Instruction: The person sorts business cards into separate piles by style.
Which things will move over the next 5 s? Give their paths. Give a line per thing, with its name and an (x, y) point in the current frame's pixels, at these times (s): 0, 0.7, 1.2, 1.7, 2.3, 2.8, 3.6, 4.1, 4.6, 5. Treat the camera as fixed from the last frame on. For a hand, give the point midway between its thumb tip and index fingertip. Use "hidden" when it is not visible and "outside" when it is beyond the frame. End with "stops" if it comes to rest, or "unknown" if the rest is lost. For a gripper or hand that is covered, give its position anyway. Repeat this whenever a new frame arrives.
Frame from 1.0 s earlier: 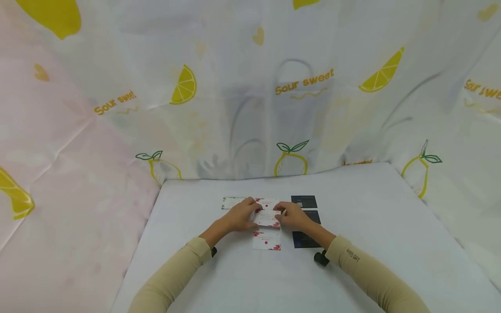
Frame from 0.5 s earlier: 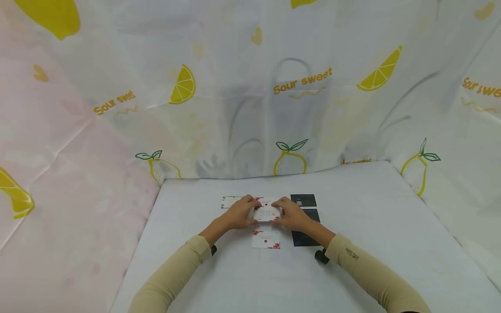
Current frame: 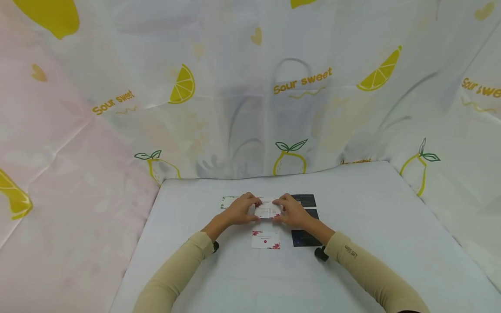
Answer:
left hand: (257, 213) (257, 203) (257, 204) (257, 205) (256, 206) (255, 204) (256, 216) (253, 226) (256, 235) (256, 238)
right hand: (268, 213) (268, 203) (268, 203) (267, 205) (267, 205) (267, 205) (271, 212) (270, 215) (270, 225) (269, 234)

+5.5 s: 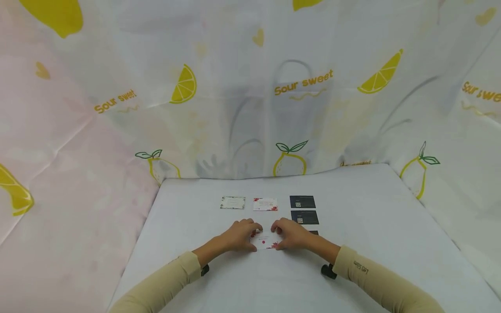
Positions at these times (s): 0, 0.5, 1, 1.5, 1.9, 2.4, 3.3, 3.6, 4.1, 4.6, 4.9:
white floral card with red dot: (265, 241) (265, 246) (266, 240) (262, 230) (262, 221) (263, 211) (264, 202) stops
left hand: (256, 242) (256, 245) (256, 240) (254, 232) (253, 224) (252, 211) (256, 205) stops
right hand: (269, 241) (267, 244) (268, 234) (262, 231) (262, 224) (262, 213) (264, 204) stops

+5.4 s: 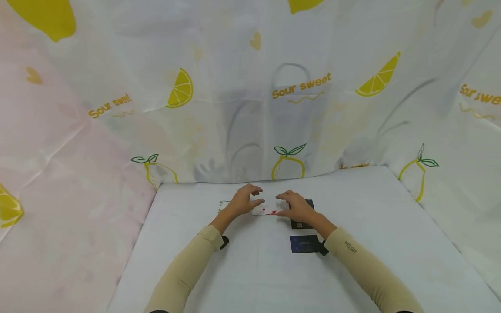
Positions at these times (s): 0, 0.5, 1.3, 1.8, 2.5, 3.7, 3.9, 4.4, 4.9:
dark card with QR code: (299, 224) (299, 224) (299, 224) (299, 224) (299, 224) (299, 224) (299, 224) (299, 224) (310, 228)
left hand: (260, 198) (280, 198) (289, 204) (290, 209) (289, 210) (287, 208) (289, 208) (291, 217) (294, 225)
right hand: (273, 206) (298, 200) (301, 206) (300, 208) (300, 209) (300, 208) (302, 206) (305, 215) (307, 228)

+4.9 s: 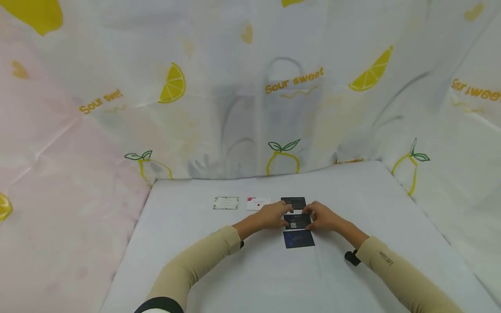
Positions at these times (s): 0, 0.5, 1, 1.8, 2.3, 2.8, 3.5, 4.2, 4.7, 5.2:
dark card with QR code: (297, 222) (297, 222) (297, 223) (298, 225) (298, 218) (296, 208) (295, 201) stops
left hand: (287, 220) (283, 225) (284, 224) (286, 224) (286, 217) (285, 207) (285, 202) (284, 202) stops
right hand: (301, 223) (300, 223) (300, 224) (300, 219) (300, 213) (298, 208) (297, 202) stops

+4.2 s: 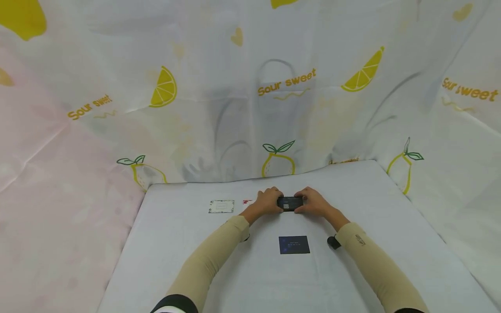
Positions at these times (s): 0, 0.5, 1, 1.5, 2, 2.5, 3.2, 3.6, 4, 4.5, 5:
left hand: (279, 204) (278, 206) (277, 207) (277, 206) (279, 201) (279, 208) (280, 239) (279, 242) (281, 245) stops
right hand: (291, 204) (290, 205) (291, 205) (291, 205) (294, 204) (296, 208) (297, 234) (295, 239) (294, 243) (296, 247) (296, 238)

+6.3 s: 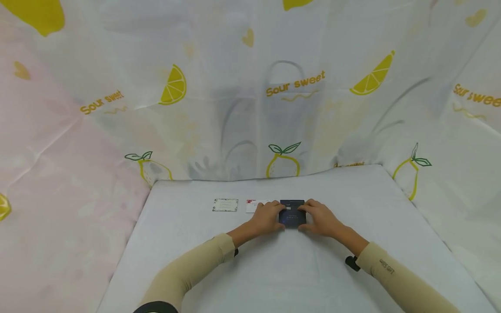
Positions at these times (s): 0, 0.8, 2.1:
dark blue business card: (293, 218) (294, 206) (292, 206)
left hand: (282, 219) (283, 207) (282, 209)
right hand: (295, 220) (296, 207) (295, 208)

